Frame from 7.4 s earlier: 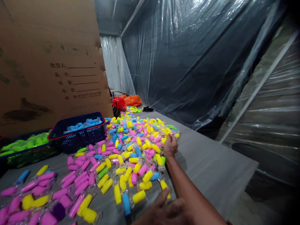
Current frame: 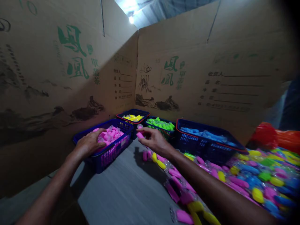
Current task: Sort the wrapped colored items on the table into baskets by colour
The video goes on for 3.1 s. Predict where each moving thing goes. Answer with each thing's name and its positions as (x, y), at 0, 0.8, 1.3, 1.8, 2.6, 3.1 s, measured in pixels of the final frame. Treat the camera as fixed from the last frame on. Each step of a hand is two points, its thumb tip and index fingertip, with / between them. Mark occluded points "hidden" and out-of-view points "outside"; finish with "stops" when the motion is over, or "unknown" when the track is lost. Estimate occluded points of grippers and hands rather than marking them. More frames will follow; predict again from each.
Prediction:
pink wrapped item: hidden (146, 154) (146, 154) (144, 153) (143, 151) (146, 145)
pink wrapped item: hidden hidden hidden hidden (165, 149) (174, 152)
left hand: (105, 143)/(105, 132) (108, 136)/(105, 134) (176, 197)/(182, 199) unknown
right hand: (139, 139)/(135, 132) (177, 150)/(170, 150) (211, 191)/(204, 193) (182, 179)/(179, 181) (168, 153)/(166, 150) (175, 156)/(174, 156)

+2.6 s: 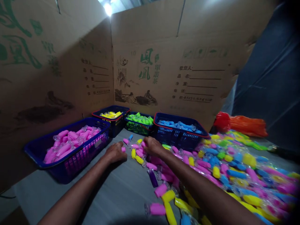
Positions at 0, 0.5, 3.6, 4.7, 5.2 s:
pink wrapped item: (123, 149) (127, 143) hidden hidden hidden
pink wrapped item: (143, 144) (151, 146) hidden hidden hidden
pink wrapped item: (157, 209) (157, 209) (154, 197) hidden (141, 192)
bunch of pink wrapped items: hidden hidden hidden (164, 171) (167, 177)
left hand: (124, 155)/(124, 150) (127, 146)/(130, 142) (151, 210)/(152, 201) unknown
right hand: (146, 149)/(144, 146) (152, 150)/(151, 150) outside (165, 171)/(167, 173) (163, 183)/(161, 177)

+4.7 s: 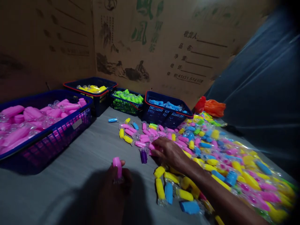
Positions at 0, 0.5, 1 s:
pink wrapped item: hidden (131, 174) (123, 180)
bunch of pink wrapped items: (153, 149) (154, 153) (150, 155)
right hand: (154, 148)/(156, 150) (150, 159)/(149, 154) (152, 161)/(148, 150)

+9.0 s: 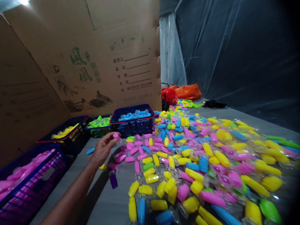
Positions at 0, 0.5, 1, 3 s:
pink wrapped item: (116, 136) (148, 211) outside hidden
left hand: (119, 140)/(120, 136) (148, 209)/(144, 172) outside/(160, 189) (127, 196)/(129, 177)

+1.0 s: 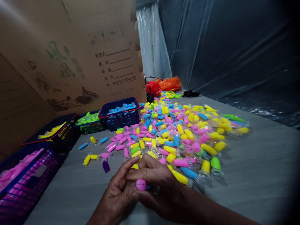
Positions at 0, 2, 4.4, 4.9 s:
bunch of pink wrapped items: hidden hidden (122, 198) outside
left hand: (141, 184)/(139, 160) (115, 171)/(116, 157) (112, 185)/(122, 180) (15, 158)/(5, 155)

